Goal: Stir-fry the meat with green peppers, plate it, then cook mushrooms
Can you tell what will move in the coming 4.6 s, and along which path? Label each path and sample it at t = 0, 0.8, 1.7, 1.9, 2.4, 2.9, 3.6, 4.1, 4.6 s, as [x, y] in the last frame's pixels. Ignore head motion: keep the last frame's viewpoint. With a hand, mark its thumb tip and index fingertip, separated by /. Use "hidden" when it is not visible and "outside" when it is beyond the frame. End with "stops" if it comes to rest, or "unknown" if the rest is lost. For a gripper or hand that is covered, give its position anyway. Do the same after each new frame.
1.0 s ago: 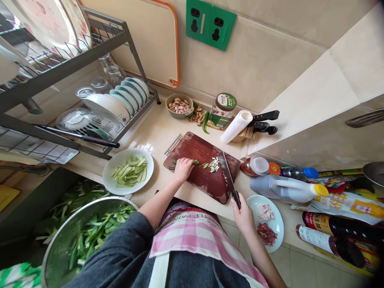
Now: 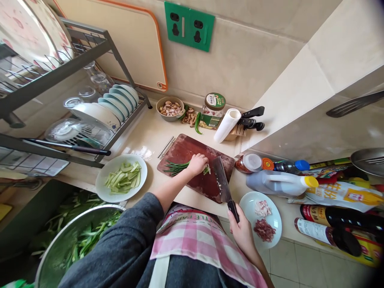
cleaver with black handle: [223, 182] [209, 188] [205, 236] [213, 220] [183, 213] [176, 189] stops
left hand: [207, 163]/[207, 165] [173, 157]/[174, 157] outside outside [172, 227]/[176, 228] [189, 182]/[190, 185] [187, 179]/[189, 181] [192, 182]/[191, 184] [141, 252]/[150, 239]
right hand: [229, 211]/[229, 203] [226, 211]/[224, 203] [229, 192]/[232, 191] [230, 192]/[231, 181] [210, 183]/[210, 179] [181, 165]/[181, 166] [187, 158]/[190, 158] [190, 175]/[191, 175] [143, 248]/[141, 248]

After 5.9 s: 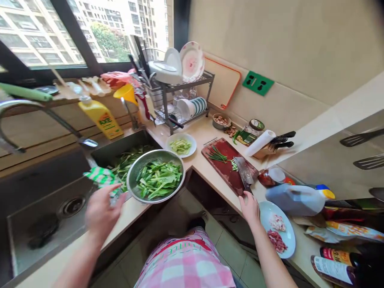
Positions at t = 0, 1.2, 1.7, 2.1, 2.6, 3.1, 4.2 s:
cleaver with black handle: [244, 171] [233, 162] [232, 164] [240, 167] [242, 171] [245, 173] [240, 172]
left hand: [150, 185]/[150, 177] [222, 162]/[223, 159] [222, 161]/[223, 160] [222, 157]/[222, 158] [222, 159]/[223, 160] [225, 153]/[223, 154] [221, 162]/[219, 157]
right hand: [241, 196]/[242, 192] [241, 174]/[237, 173] [236, 174]/[235, 176] [243, 179]/[240, 183] [245, 185]/[242, 188] [248, 187]/[245, 192] [244, 186]/[241, 188]

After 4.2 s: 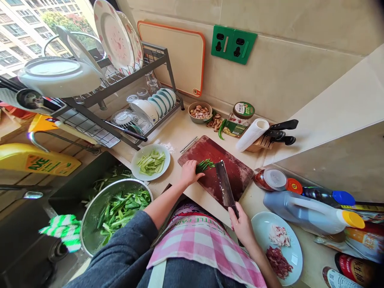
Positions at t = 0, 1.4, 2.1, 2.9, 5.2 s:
cleaver with black handle: [225, 185] [215, 176] [213, 179] [223, 181] hidden
left hand: [203, 172]/[199, 166] [204, 172]/[206, 172] [202, 175]/[202, 173] [204, 165]/[206, 165] unknown
right hand: [230, 207]/[229, 205] [225, 195]/[224, 196] [223, 199]/[223, 200] [239, 208]/[236, 198] unknown

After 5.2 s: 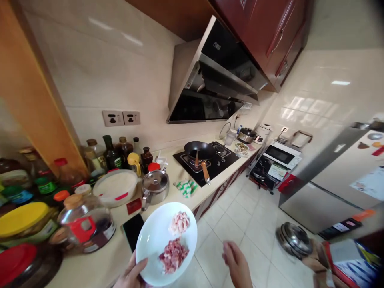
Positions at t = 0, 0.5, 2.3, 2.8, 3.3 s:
pale blue plate of sliced meat: [167, 243] [184, 180] [204, 146] stops
pieces of white pork fat: [179, 222] [188, 170] hidden hidden [210, 143]
metal spatula with wooden handle: [197, 158] [203, 151] hidden [227, 144] [227, 142]
left hand: [150, 254]/[145, 241] [179, 186]/[167, 185] [202, 148]/[197, 148] stops
right hand: [226, 243]/[222, 245] [195, 162]/[197, 157] unknown

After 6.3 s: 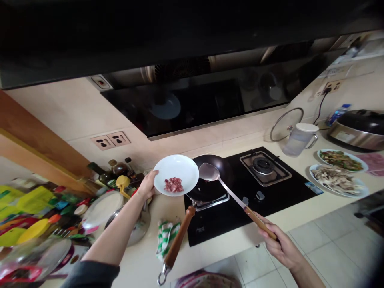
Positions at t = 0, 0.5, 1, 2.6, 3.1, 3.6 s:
pale blue plate of sliced meat: [176, 175] [159, 203] [134, 278] [139, 277] stops
pieces of white pork fat: [203, 175] [204, 175] [206, 182] [202, 180] stops
metal spatula with wooden handle: [234, 197] [233, 189] [235, 196] hidden [221, 211] [225, 209]
steel oil pot with lid: [136, 226] [136, 226] [136, 226] [102, 235] [108, 227] hidden
left hand: [160, 172]/[161, 172] [141, 210]/[142, 206] outside [94, 252]/[91, 251] [101, 231]/[104, 232] unknown
right hand: [265, 222]/[254, 213] [251, 207]/[247, 197] [260, 214]/[251, 202] unknown

